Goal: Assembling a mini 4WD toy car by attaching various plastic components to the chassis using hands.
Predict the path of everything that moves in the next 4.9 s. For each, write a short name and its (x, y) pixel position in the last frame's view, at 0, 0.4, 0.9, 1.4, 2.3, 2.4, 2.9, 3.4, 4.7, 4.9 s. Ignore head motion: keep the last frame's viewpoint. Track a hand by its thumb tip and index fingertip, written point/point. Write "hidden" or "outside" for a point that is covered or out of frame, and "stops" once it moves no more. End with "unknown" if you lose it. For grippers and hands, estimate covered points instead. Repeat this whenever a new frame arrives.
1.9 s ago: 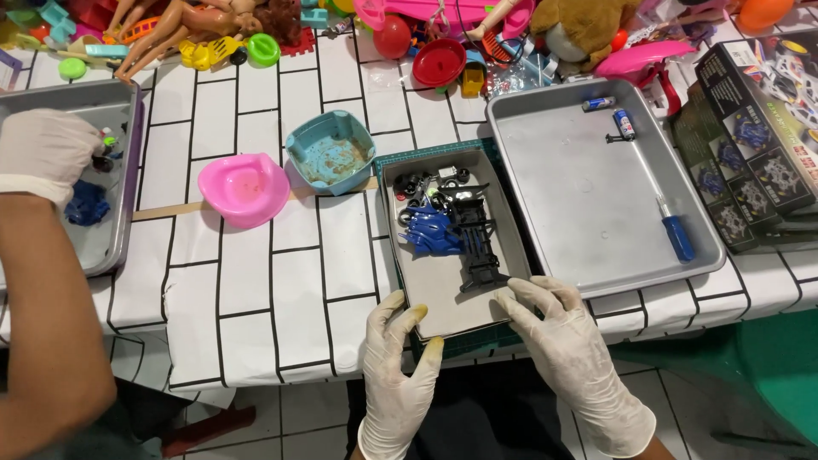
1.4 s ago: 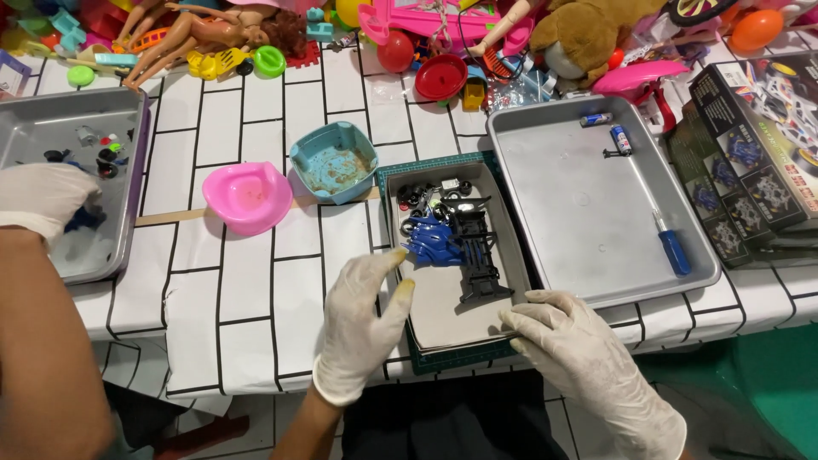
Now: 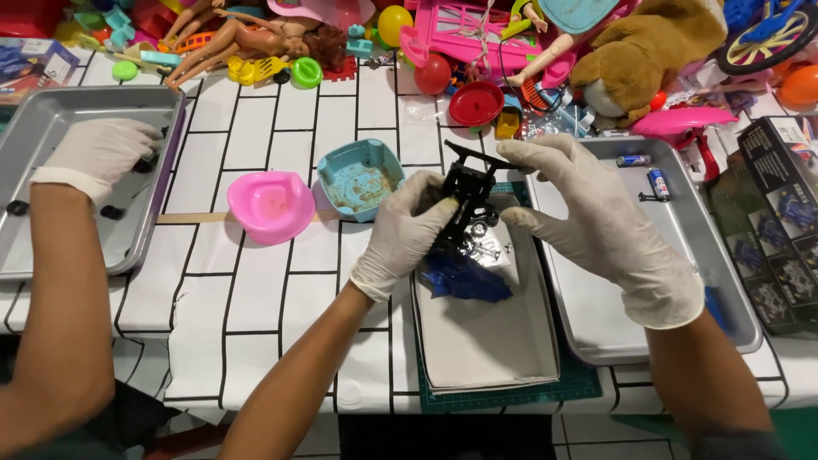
black toy car chassis: (467, 198) (416, 175) (417, 180) (404, 173) (408, 175) (409, 174) (413, 178) (414, 178) (460, 225) (457, 223)
small black wheel: hidden hidden hidden hidden hidden (507, 277) (521, 295) stops
left hand: (456, 202)/(452, 193) (411, 178)/(407, 168) (411, 183)/(408, 171) (399, 180)/(392, 172) (402, 182)/(395, 171) (403, 183)/(397, 172) (407, 183)/(402, 173) (407, 184)/(402, 175) (451, 217)/(456, 203) (449, 215)/(453, 205)
right hand: (510, 215)/(506, 145) (500, 188)/(495, 141) (495, 216)/(495, 216) (472, 280)/(462, 284) (499, 247)/(492, 246) (490, 261)/(502, 270) (472, 241)/(472, 238) (483, 229)/(481, 227) (476, 201)/(483, 190) (472, 206)/(475, 192)

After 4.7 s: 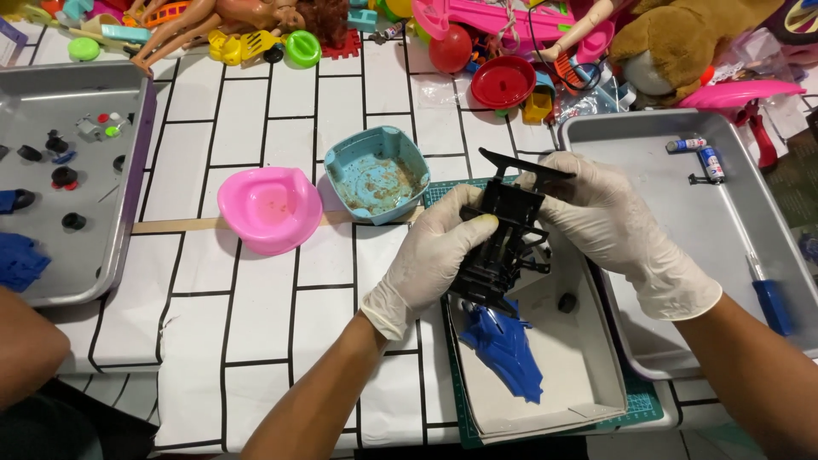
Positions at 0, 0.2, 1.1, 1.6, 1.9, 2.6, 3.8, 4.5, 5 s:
black toy car chassis: (505, 233) (503, 231) (499, 240) (496, 237) (498, 235) (506, 247) (506, 248) (499, 237) (450, 193)
left hand: (497, 224)/(501, 207) (497, 224)/(500, 209) (492, 225)/(496, 187) (488, 222)/(491, 183) (490, 223)/(494, 186) (505, 227)/(501, 196) (500, 215)/(493, 183) (488, 217)/(478, 175) (444, 193)/(422, 139)
right hand: (518, 201)/(527, 188) (513, 207)/(518, 192) (509, 201)/(508, 189) (513, 203)/(509, 194) (511, 211)/(504, 199) (522, 213)/(511, 208) (531, 209)/(509, 202) (527, 217)/(507, 204) (524, 268)/(516, 241)

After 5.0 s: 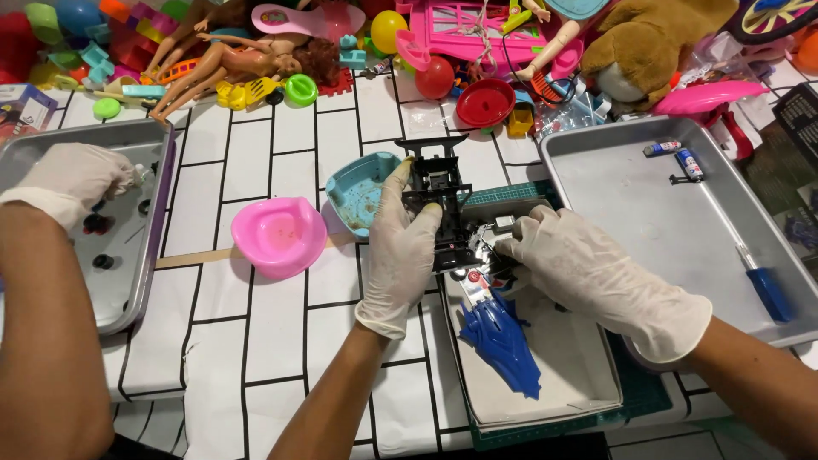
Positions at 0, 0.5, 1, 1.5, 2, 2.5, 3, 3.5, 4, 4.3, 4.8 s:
black toy car chassis: (440, 204) (446, 210) (451, 214) (459, 218) (471, 238) (485, 242) (487, 247) (488, 244) (496, 248) stops
left hand: (433, 205)/(411, 159) (445, 215)/(418, 162) (451, 217)/(429, 166) (459, 225)/(436, 175) (480, 230)/(477, 209) (494, 236)/(494, 228) (494, 238)/(496, 230) (493, 233)/(494, 228) (486, 240)/(485, 179) (490, 245)/(486, 181) (485, 241)/(474, 177)
right hand: (520, 271)/(510, 245) (496, 253)/(488, 240) (501, 251)/(500, 243) (509, 247)/(498, 244) (523, 229)/(507, 218) (509, 230)/(495, 221) (505, 227)/(499, 215) (504, 228)/(501, 216) (514, 215)/(511, 217) (519, 213)/(520, 222) (514, 223)/(507, 217)

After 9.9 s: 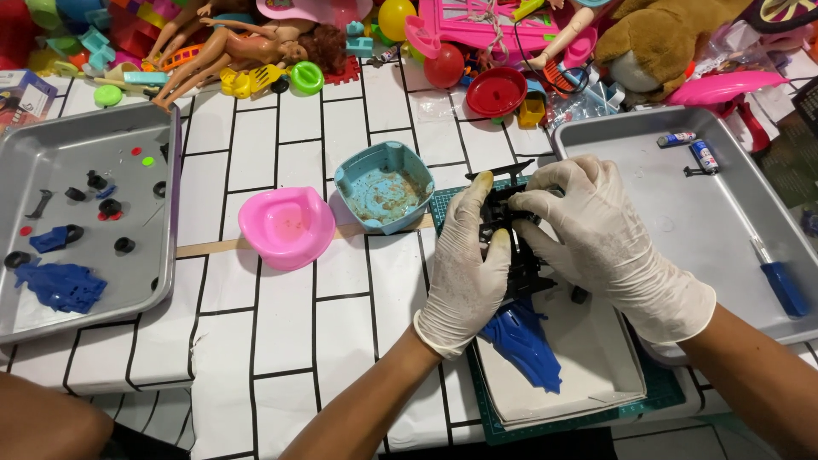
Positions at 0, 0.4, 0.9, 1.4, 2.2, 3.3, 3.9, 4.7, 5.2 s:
black toy car chassis: (511, 233) (512, 236) (513, 232) (514, 239) (516, 239) (519, 241) (508, 241) (489, 254) (496, 243)
left hand: (499, 230)/(485, 169) (498, 234)/(484, 176) (501, 229)/(488, 169) (501, 230)/(490, 175) (497, 234)/(500, 181) (499, 233)/(492, 188) (494, 221)/(473, 185) (491, 230)/(477, 205) (481, 212)/(487, 193)
right hand: (523, 219)/(518, 205) (523, 227)/(520, 218) (530, 220)/(523, 202) (524, 225)/(520, 210) (536, 217)/(521, 149) (531, 199)/(512, 125) (532, 229)/(525, 156) (509, 245)/(498, 182) (519, 226)/(514, 167)

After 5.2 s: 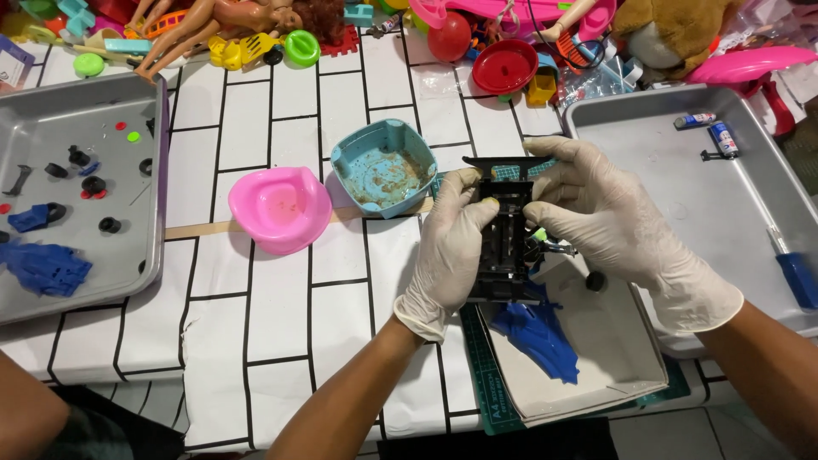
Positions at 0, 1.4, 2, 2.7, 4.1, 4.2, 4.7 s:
black toy car chassis: (505, 230) (512, 229) (514, 228) (514, 228) (515, 229) (516, 227) (520, 237)
left hand: (490, 197)/(496, 177) (494, 201)/(489, 177) (495, 204)/(489, 179) (496, 203)/(488, 177) (494, 201)/(492, 172) (492, 198)/(489, 173) (520, 221)/(509, 178)
right hand: (529, 212)/(527, 148) (525, 207)/(519, 186) (529, 210)/(523, 194) (527, 213)/(518, 196) (536, 202)/(516, 125) (544, 198)/(530, 128) (542, 205)/(528, 158)

